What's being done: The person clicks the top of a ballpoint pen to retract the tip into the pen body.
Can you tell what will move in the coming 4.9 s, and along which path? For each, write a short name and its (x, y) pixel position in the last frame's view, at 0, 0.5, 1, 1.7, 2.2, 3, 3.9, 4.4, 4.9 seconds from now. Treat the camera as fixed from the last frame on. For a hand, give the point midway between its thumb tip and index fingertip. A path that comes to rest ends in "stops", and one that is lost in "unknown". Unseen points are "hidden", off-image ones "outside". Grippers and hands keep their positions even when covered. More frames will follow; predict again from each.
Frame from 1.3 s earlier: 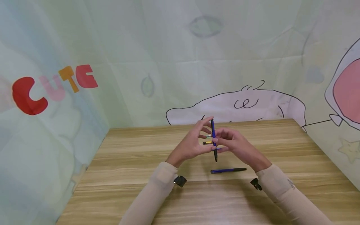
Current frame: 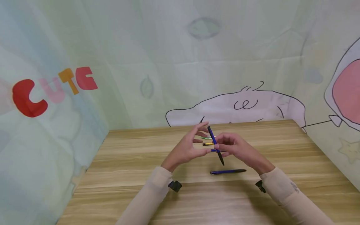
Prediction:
blue ballpoint pen with black grip: (216, 146) (219, 149) (221, 153) (222, 158) stops
blue ballpoint pen with black grip: (228, 171) (228, 171) (228, 171) (228, 171) (228, 170) (224, 161) (217, 144) (215, 139) (214, 139)
left hand: (203, 136) (186, 140) (163, 145) (148, 151) (157, 148) (178, 141) (199, 134) (207, 132) (209, 131)
right hand: (207, 144) (210, 150) (213, 153) (214, 159) (220, 169) (218, 162) (209, 143) (207, 139) (205, 137)

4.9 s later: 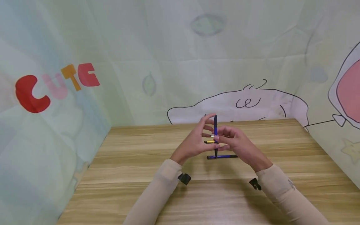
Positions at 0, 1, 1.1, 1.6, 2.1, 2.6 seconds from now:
blue ballpoint pen with black grip: (216, 137) (218, 139) (219, 141) (224, 149) (225, 159) (226, 168)
left hand: (211, 129) (209, 130) (208, 130) (192, 137) (168, 141) (153, 145)
right hand: (207, 135) (209, 138) (209, 140) (216, 151) (218, 161) (218, 168)

